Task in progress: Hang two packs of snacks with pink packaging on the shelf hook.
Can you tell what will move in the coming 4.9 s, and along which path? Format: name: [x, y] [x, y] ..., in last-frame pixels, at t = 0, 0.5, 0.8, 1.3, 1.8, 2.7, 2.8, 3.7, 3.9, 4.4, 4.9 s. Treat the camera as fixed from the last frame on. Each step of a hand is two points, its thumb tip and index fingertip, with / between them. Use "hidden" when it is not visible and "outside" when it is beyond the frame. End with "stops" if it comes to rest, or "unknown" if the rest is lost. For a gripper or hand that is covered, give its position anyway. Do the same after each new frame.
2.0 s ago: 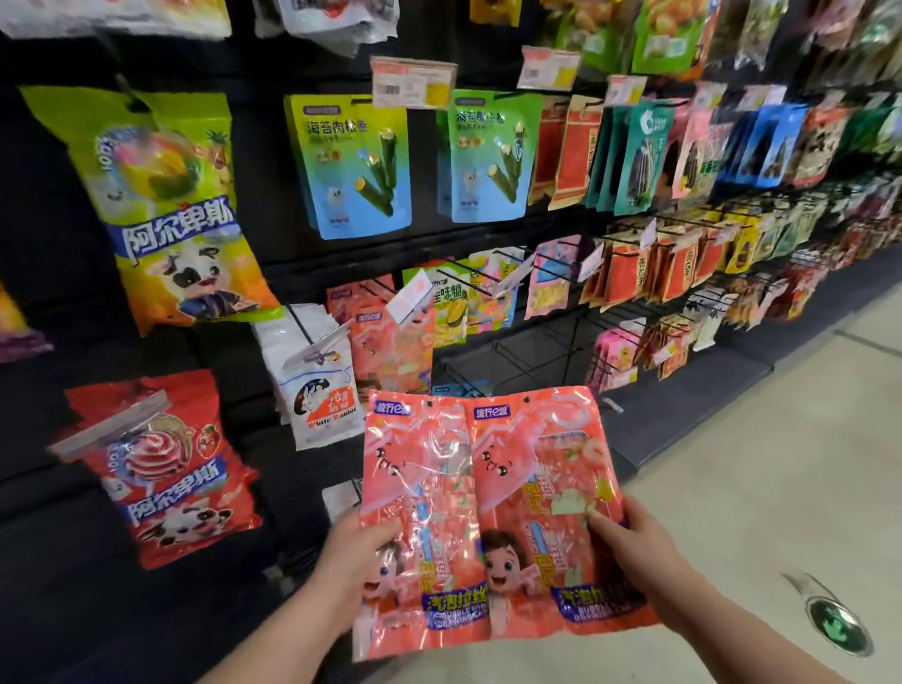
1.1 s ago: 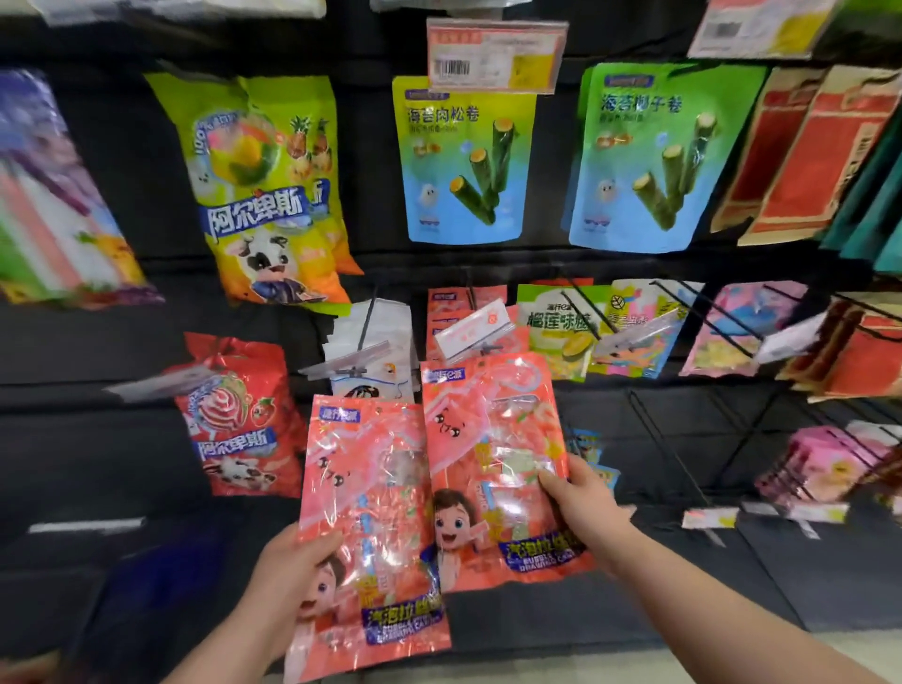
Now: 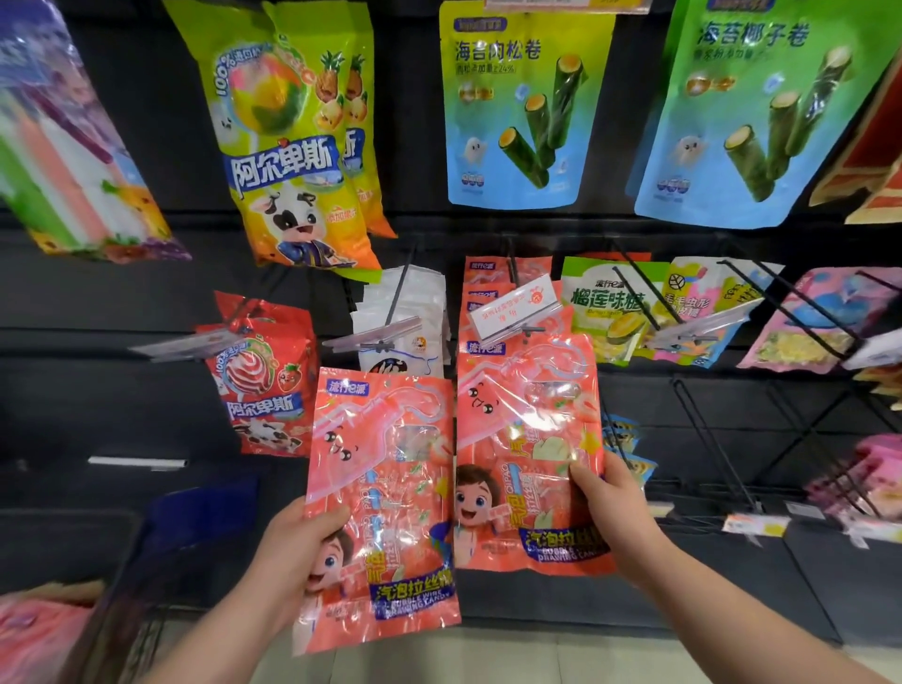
coral-pink bubble candy pack: [531, 454] [529, 421] [523, 388] [520, 367] [515, 335] [515, 335] [515, 335] hidden hidden hidden hidden
coral-pink bubble candy pack: [379, 505] [378, 512] [394, 513] [454, 491] [504, 484] [527, 450] [527, 456] [529, 440] [527, 430] [526, 425] [514, 377]
left hand: [351, 509]/[352, 502] [350, 520]/[351, 516] [365, 530]/[364, 522] [443, 519]/[421, 492] [476, 516]/[472, 495] [489, 469]/[487, 454] [488, 478]/[488, 461] [492, 455]/[490, 444] [489, 441]/[487, 429] [489, 439]/[487, 429] [482, 382]/[470, 378]
right hand: [570, 460]/[564, 454] [565, 424]/[563, 426] [557, 401]/[557, 399] [539, 377]/[543, 381] [570, 435]/[541, 460] [565, 464]/[559, 449] [566, 469]/[563, 450] [567, 449]/[561, 436] [562, 433]/[559, 426] [563, 430]/[558, 424] [543, 380]/[544, 384]

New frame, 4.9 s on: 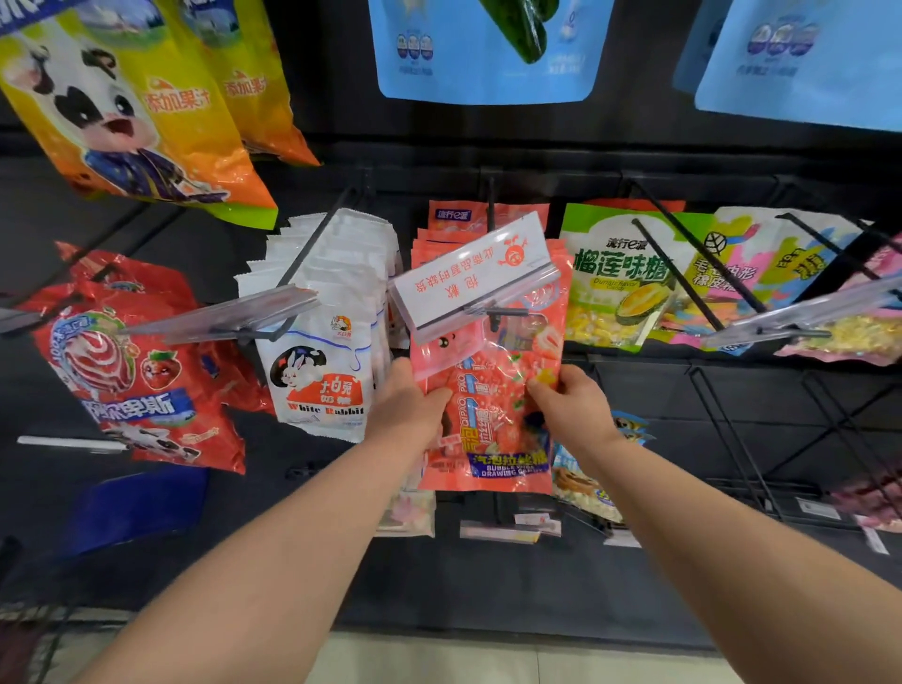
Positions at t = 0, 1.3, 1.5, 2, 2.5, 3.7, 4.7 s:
coral-pink bubble candy pack: [488, 374] [484, 348] stops
left hand: [443, 378]/[428, 372] [292, 574]/[257, 446] outside/[54, 568] unknown
right hand: [529, 378]/[531, 382] [382, 547]/[373, 445] [230, 658]/[228, 529] unknown

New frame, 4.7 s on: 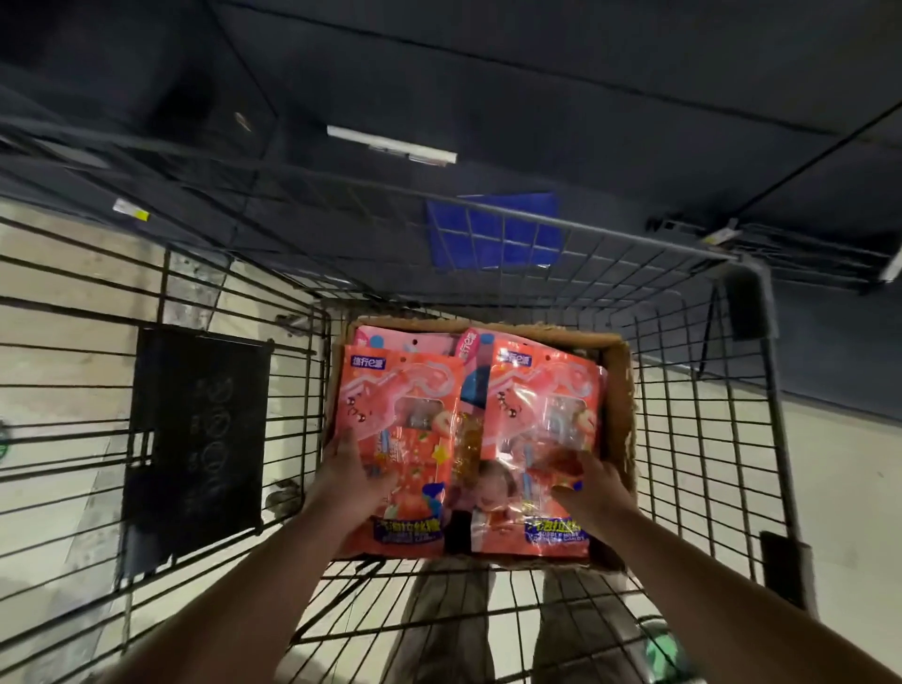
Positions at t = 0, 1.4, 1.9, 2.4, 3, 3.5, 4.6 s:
coral-pink bubble candy pack: [536, 448] [589, 449] outside outside hidden hidden hidden
coral-pink bubble candy pack: [397, 448] [417, 429] [565, 412] outside outside outside outside
left hand: [405, 472]/[355, 417] [394, 435]/[388, 440] [549, 416]/[526, 399] outside outside outside outside
right hand: [545, 491]/[570, 453] [621, 470]/[617, 458] [886, 574]/[870, 540] outside unknown

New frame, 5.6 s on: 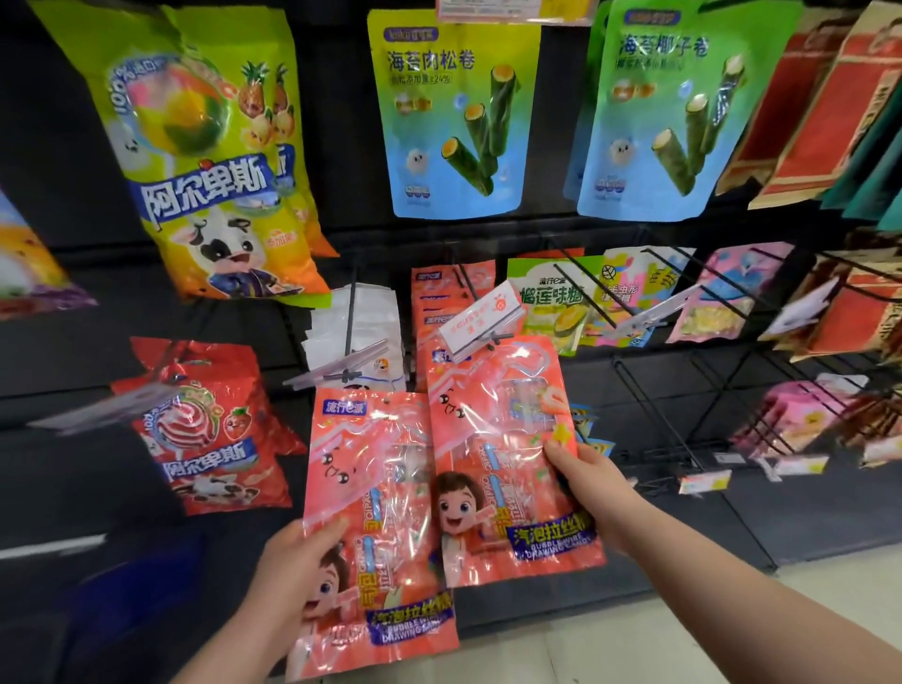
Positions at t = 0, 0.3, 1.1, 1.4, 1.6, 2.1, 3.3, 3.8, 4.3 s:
coral-pink bubble candy pack: [509, 458] [494, 422] [503, 379] [496, 341] [496, 341] [496, 341] hidden hidden hidden
coral-pink bubble candy pack: [372, 529] [375, 521] [426, 505] [459, 496] [483, 482] [500, 452] [500, 419] [489, 383] [486, 361]
left hand: [353, 520]/[354, 520] [352, 520]/[352, 524] [386, 523]/[375, 529] [411, 521]/[413, 515] [439, 504]/[442, 500] [462, 468]/[461, 468] [462, 429]/[456, 431] [454, 398]/[435, 398] [468, 400]/[428, 377]
right hand: [540, 440]/[532, 459] [526, 415]/[522, 432] [511, 395]/[513, 404] [525, 429]/[517, 437] [518, 478]/[513, 495] [538, 464]/[532, 465] [529, 420]/[528, 426] [512, 395]/[517, 402] [520, 402]/[526, 378]

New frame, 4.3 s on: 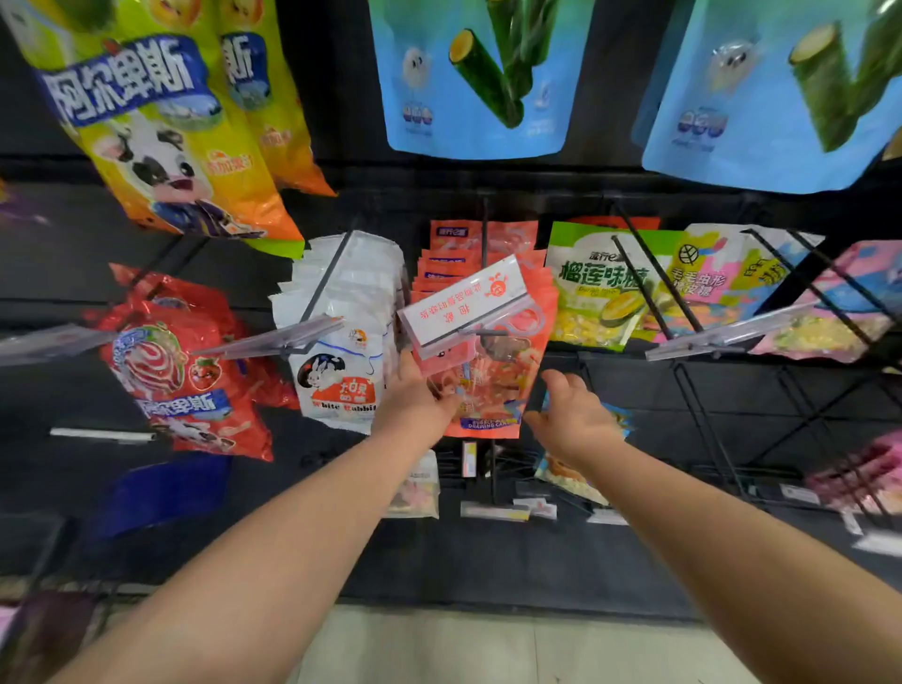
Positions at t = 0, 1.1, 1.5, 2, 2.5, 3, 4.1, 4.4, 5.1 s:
left hand: [464, 391]/[425, 354] outside outside outside outside outside outside outside outside
right hand: [526, 405]/[543, 374] outside/[93, 596] outside outside outside outside outside outside outside

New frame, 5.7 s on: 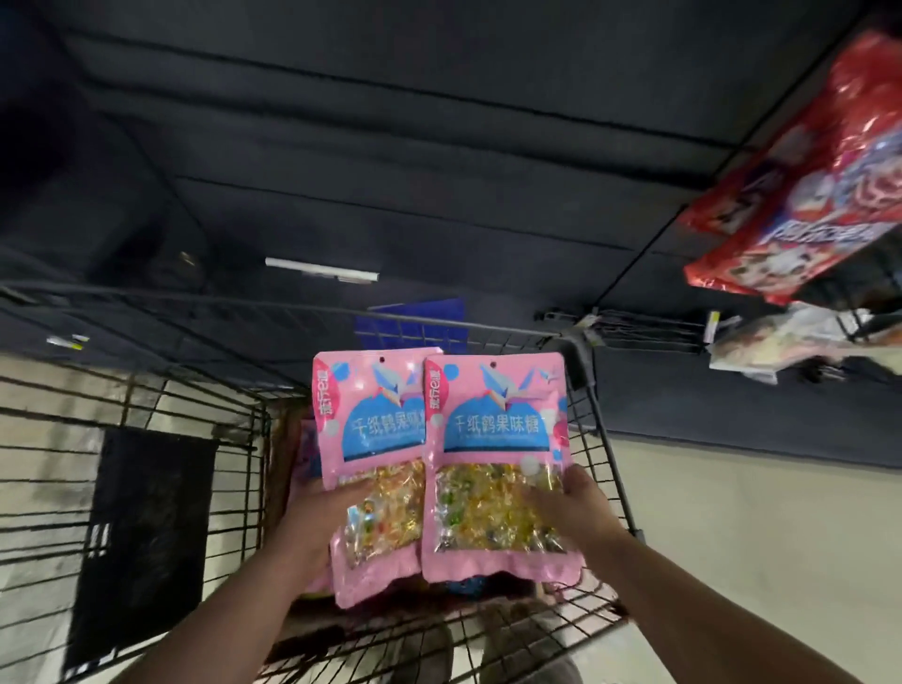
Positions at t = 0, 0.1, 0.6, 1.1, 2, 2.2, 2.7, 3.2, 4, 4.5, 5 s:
pink and blue fruit candy pack: [498, 465] [519, 457] [764, 511] outside outside outside outside outside outside outside outside
pink and blue fruit candy pack: [375, 472] [391, 459] [601, 439] outside outside outside outside outside outside outside outside
left hand: [383, 488]/[381, 479] [397, 472]/[395, 465] [587, 456]/[595, 445] outside outside outside outside outside outside outside outside
right hand: [519, 494]/[530, 480] [541, 486]/[557, 474] [801, 554]/[817, 547] outside outside outside outside outside outside outside outside

